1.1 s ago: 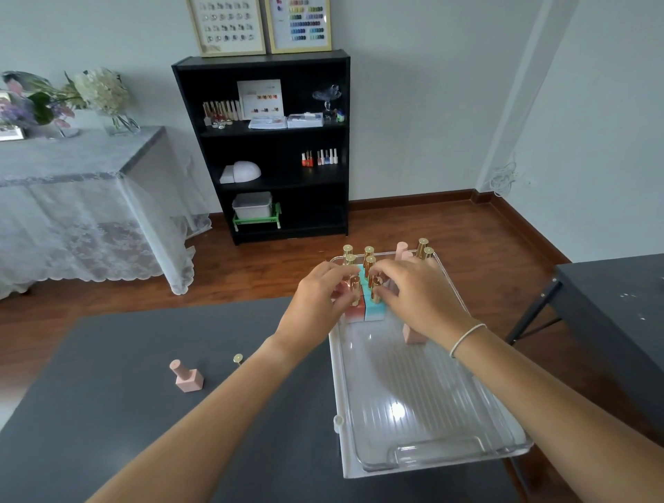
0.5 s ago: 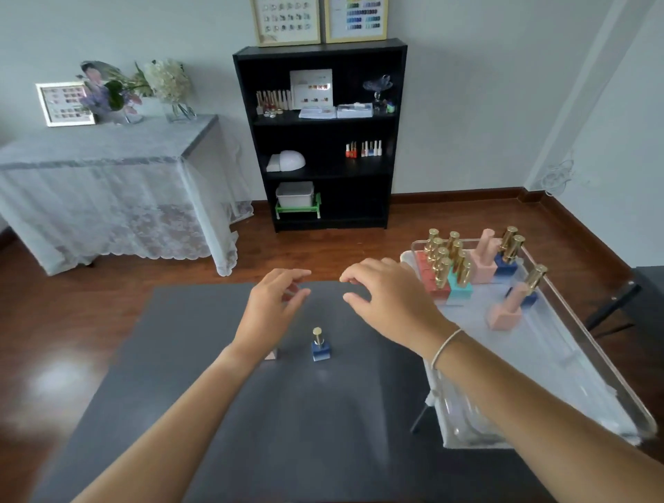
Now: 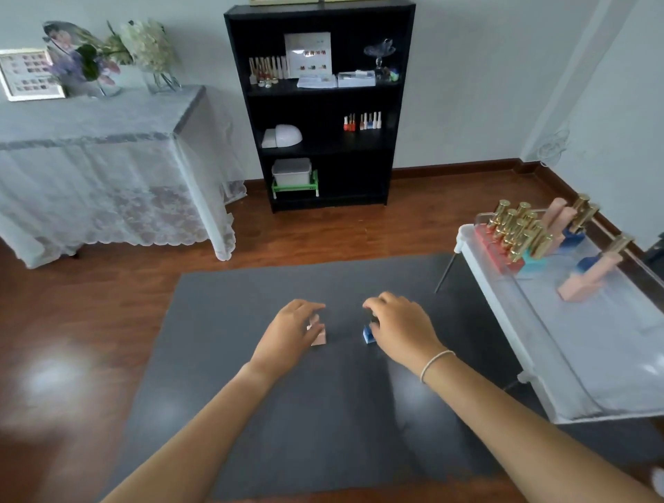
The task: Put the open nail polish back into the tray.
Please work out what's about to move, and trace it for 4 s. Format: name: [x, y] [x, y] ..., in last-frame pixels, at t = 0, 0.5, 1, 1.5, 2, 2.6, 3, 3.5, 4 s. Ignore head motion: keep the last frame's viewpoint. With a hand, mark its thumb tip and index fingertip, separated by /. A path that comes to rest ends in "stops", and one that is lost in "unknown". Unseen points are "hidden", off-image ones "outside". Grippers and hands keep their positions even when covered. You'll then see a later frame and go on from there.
pink nail polish bottle: [317, 333] [328, 330] [473, 265] [641, 300] [620, 296] [595, 265] [590, 259] [590, 259] [617, 253]
blue nail polish bottle with gold cap: [368, 334] [373, 331] [555, 270] outside [655, 279] [626, 263] [618, 254] [619, 254] [633, 252]
blue nail polish bottle with gold cap: [600, 258] [600, 258] [600, 258] [600, 258] [598, 259] [580, 245] [575, 239] [575, 239] hidden
left hand: [320, 321]/[324, 307] [320, 319]/[330, 311] [458, 241]/[474, 220] [625, 272]/[654, 251] [616, 273]/[620, 262] [592, 242]/[594, 232] [589, 235]/[589, 225] [591, 235]/[588, 224] [606, 231]/[610, 213]
right hand: [374, 317]/[364, 301] [386, 310]/[376, 305] [571, 242]/[558, 225] outside [652, 259]/[639, 241] [626, 241]/[616, 228] [617, 231]/[607, 219] [615, 234]/[605, 218] [634, 221]/[629, 205]

